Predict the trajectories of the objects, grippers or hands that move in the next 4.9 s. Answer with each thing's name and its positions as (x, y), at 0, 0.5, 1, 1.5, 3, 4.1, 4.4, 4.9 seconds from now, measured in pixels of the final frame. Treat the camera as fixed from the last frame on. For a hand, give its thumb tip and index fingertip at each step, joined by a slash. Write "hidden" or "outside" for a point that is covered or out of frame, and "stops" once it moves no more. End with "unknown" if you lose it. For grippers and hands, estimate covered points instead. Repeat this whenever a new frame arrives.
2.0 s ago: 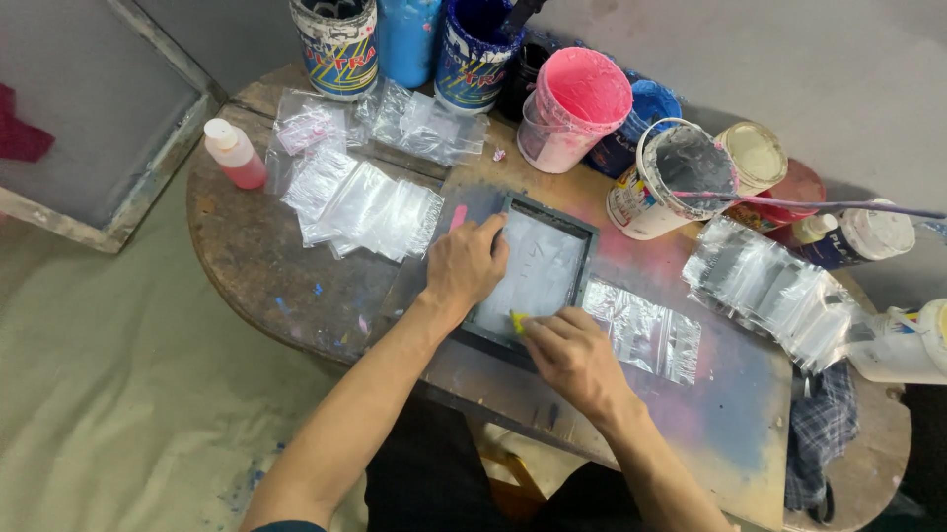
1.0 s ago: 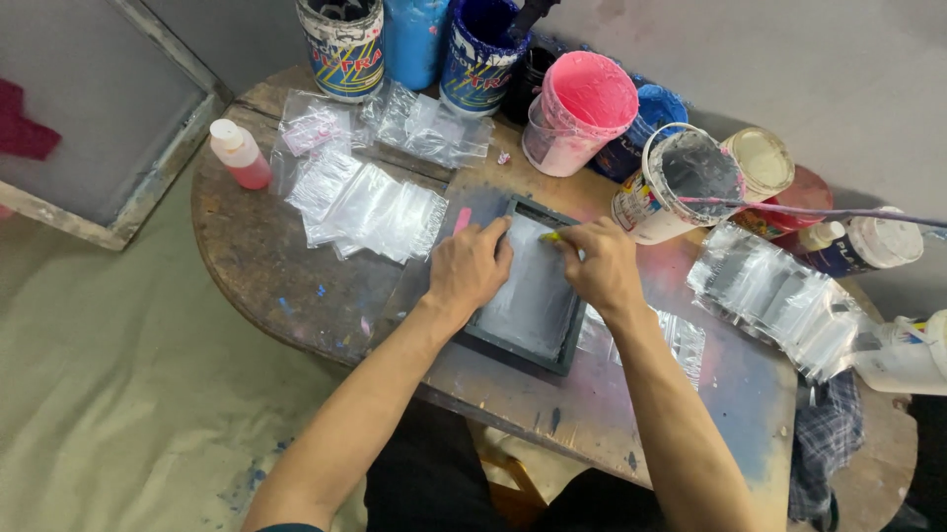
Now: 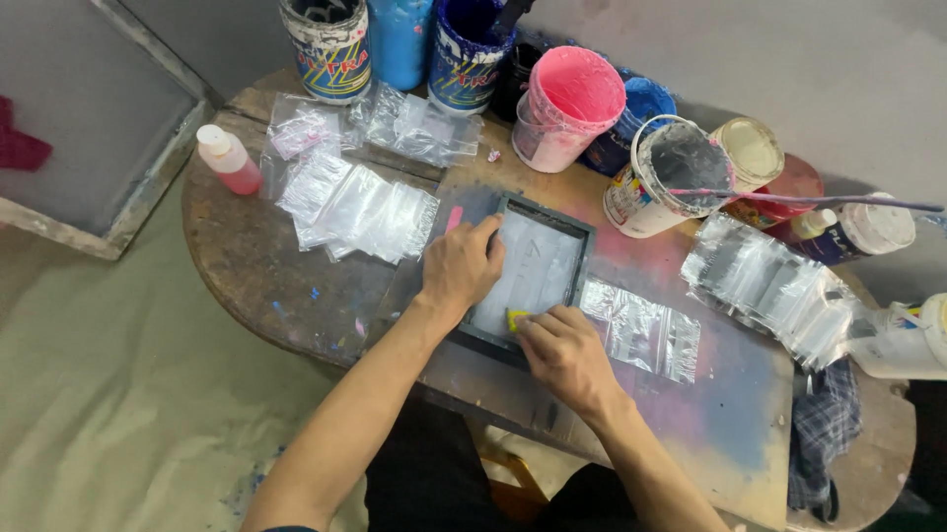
yellow squeegee: (518, 319) (531, 248) (542, 235) (521, 320) (525, 269) (539, 303) (527, 325) (536, 324)
right hand: (520, 328)/(515, 330) (536, 253)/(539, 254) (548, 241)/(547, 238) (524, 326)/(519, 328) (533, 272)/(529, 272) (547, 303)/(551, 301) (536, 317)/(538, 315) (596, 300)/(599, 280)

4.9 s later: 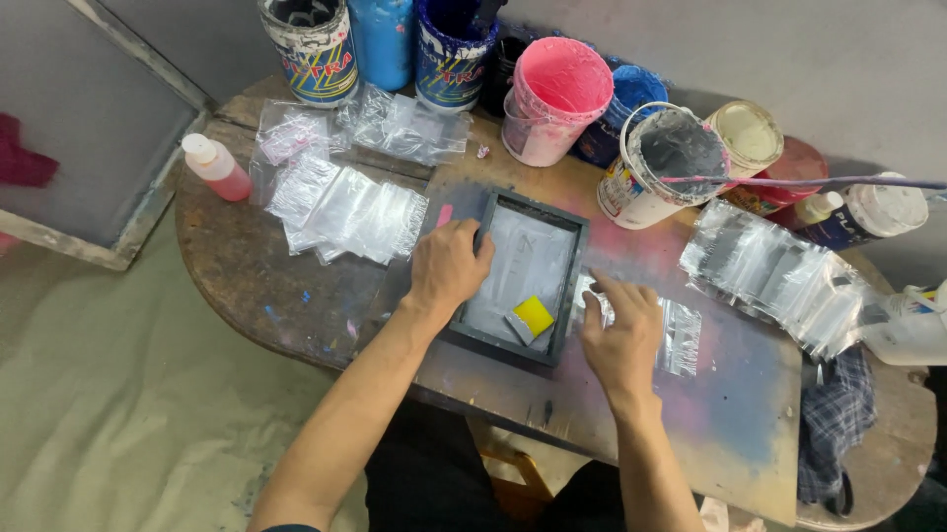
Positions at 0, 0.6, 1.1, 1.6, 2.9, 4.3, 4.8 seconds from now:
small black screen-printing frame: (518, 276) (522, 276) (525, 272) (529, 270) (529, 277) (552, 283) (532, 276)
strip of clear plastic bags: (651, 328) (640, 319) (640, 318) (639, 318) (632, 316) (677, 336) (667, 335)
left hand: (487, 237)/(478, 231) (486, 236)/(477, 230) (487, 233)/(478, 226) (487, 233)/(478, 226) (488, 235)/(481, 227) (518, 242)/(508, 236) (499, 233)/(488, 227)
right hand: (587, 292)/(589, 272) (597, 313)/(602, 255) (597, 312)/(603, 261) (596, 313)/(603, 259) (663, 304)/(662, 288) (768, 353)/(758, 340) (782, 363)/(770, 353)

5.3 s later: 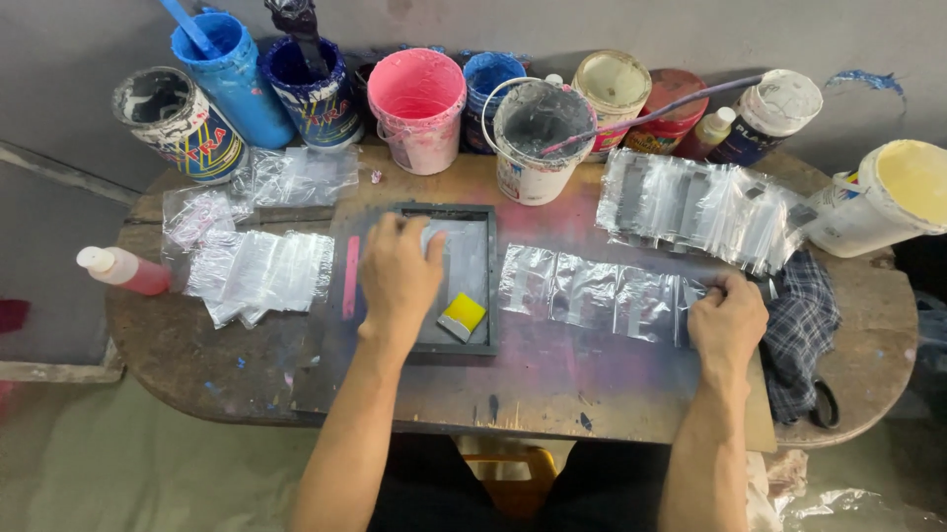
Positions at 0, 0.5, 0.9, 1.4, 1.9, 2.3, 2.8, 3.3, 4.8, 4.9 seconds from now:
strip of clear plastic bags: (599, 296) (599, 294) (636, 283) (735, 213) (726, 210) (717, 208) (713, 206) (699, 204) hidden hidden
left hand: (437, 234)/(425, 226) (507, 238)/(508, 241) (541, 239)/(537, 241) (630, 179)/(642, 176) (633, 179)/(646, 165) (627, 185)/(630, 154) (632, 184)/(632, 157) (637, 188)/(634, 161) (497, 252)/(495, 245) (449, 267)/(421, 248)
right hand: (715, 293)/(709, 287) (703, 294)/(708, 289) (736, 294)/(740, 283) (856, 242)/(875, 231) (821, 225)/(816, 210) (835, 222)/(831, 205) (815, 203)/(817, 194) (741, 181)/(744, 172) (529, 291)/(528, 283) (517, 293)/(520, 280)

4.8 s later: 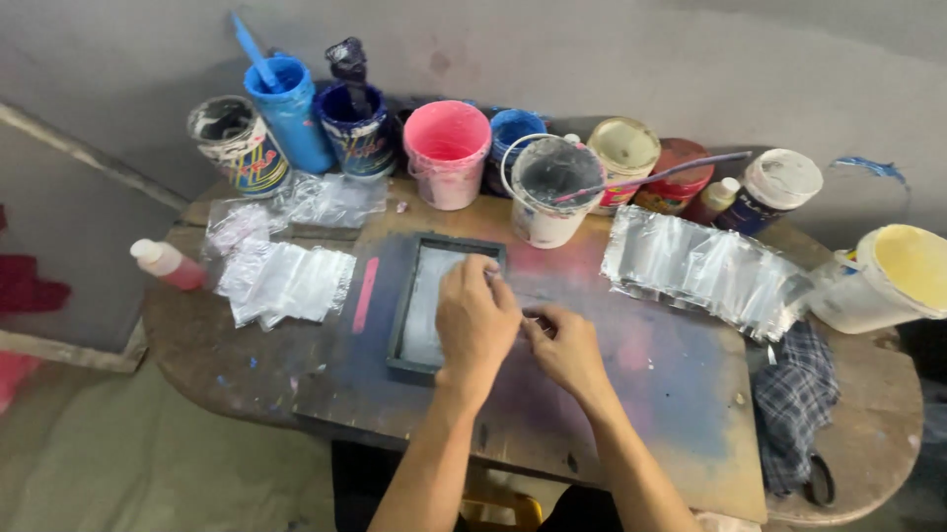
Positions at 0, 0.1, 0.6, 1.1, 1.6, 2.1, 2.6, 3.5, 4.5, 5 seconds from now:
small black screen-printing frame: (445, 307) (459, 310) (486, 317) (650, 385) (668, 390) (654, 384) stops
strip of clear plastic bags: hidden hidden hidden hidden hidden hidden (284, 280) (304, 280) (333, 288) (408, 304)
left hand: (494, 279)/(493, 272) (449, 289)/(425, 269) (441, 309)/(430, 304) (601, 380)/(595, 367) (620, 384)/(615, 361) (482, 315)/(480, 333) (334, 314)/(319, 299) (351, 311)/(323, 297) (392, 296)/(387, 301) (455, 321)/(450, 305)
right hand: (523, 321)/(523, 314) (511, 321)/(516, 311) (534, 343)/(539, 319) (716, 420)/(717, 391) (731, 422)/(736, 403) (504, 325)/(502, 327) (351, 264)/(355, 245) (379, 274)/(376, 260) (411, 269)/(428, 299) (510, 315)/(515, 315)

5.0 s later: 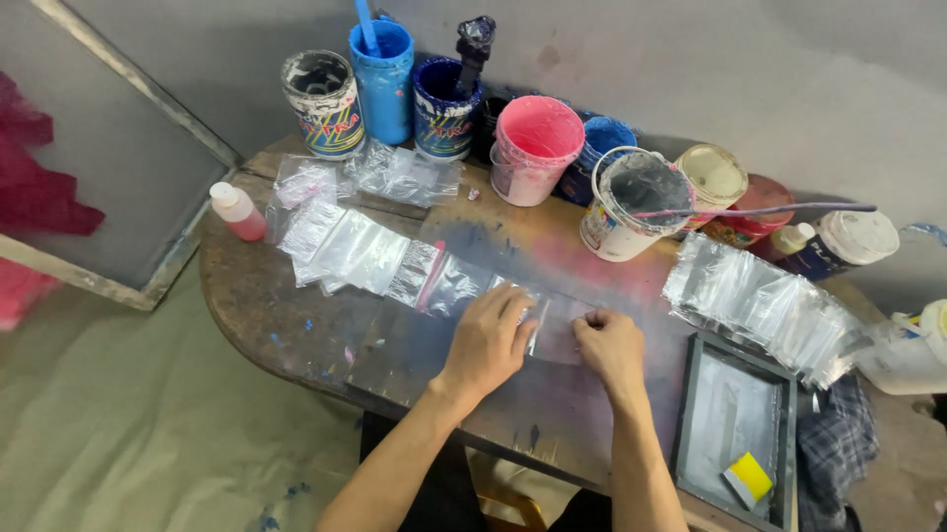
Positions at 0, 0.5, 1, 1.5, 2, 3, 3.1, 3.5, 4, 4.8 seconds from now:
small black screen-printing frame: (737, 432) (737, 432) (737, 432) (737, 432) (737, 432) (746, 428) (741, 428) (726, 417) (669, 369) (654, 354)
strip of clear plastic bags: (488, 296) (553, 328) (558, 324) (566, 326) stops
left hand: (536, 321)/(532, 304) (536, 331)/(519, 294) (551, 341)/(536, 296) (544, 344)/(523, 290) (543, 342)/(524, 289) (620, 375)/(625, 349) (614, 376)/(618, 351) (612, 374)/(618, 343) (601, 368)/(599, 341) (591, 353)/(597, 336)
right hand: (576, 324)/(577, 325) (646, 363)/(649, 371) (583, 358)/(617, 326) (579, 363)/(618, 332) (583, 362)/(625, 331) (785, 456)/(800, 442) (784, 455)/(796, 441) (777, 448)/(786, 430) (715, 388)/(724, 376) (695, 376)/(705, 363)

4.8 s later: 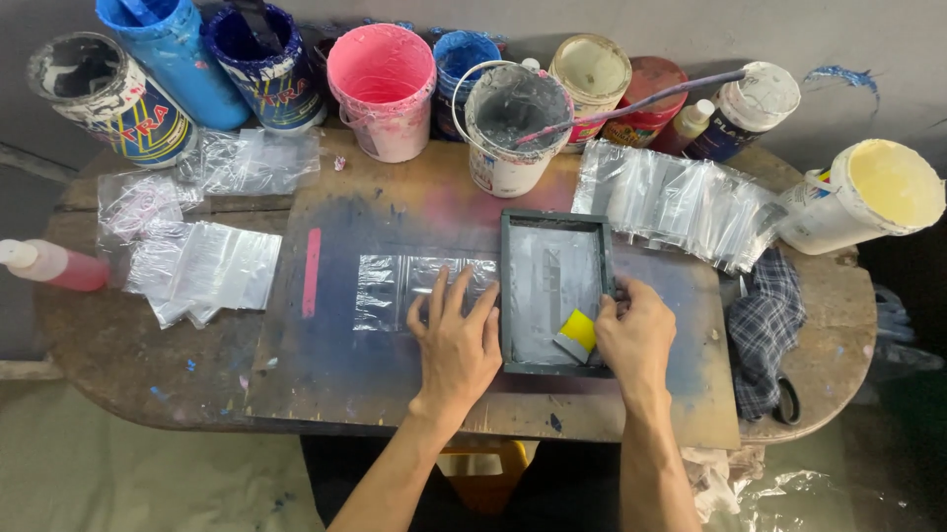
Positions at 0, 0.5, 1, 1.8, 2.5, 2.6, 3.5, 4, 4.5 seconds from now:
small black screen-printing frame: (558, 293) (560, 299) (549, 310) stops
yellow squeegee: (576, 335) (576, 335) (576, 335) (576, 335) (576, 335) (576, 335) (576, 335) (533, 361) (521, 365)
left hand: (493, 311)/(497, 290) (495, 328)/(430, 278) (480, 340)/(414, 293) (499, 319)/(481, 284) (500, 320)/(482, 284) (500, 321)/(480, 282) (495, 320)/(496, 286) stops
right hand: (609, 300)/(619, 283) (610, 306)/(621, 290) (600, 317)/(609, 299) (594, 314)/(606, 299) (593, 316)/(602, 301) (593, 316)/(603, 302) (585, 343)/(592, 331) (568, 353)/(580, 335) (568, 354)/(578, 336)

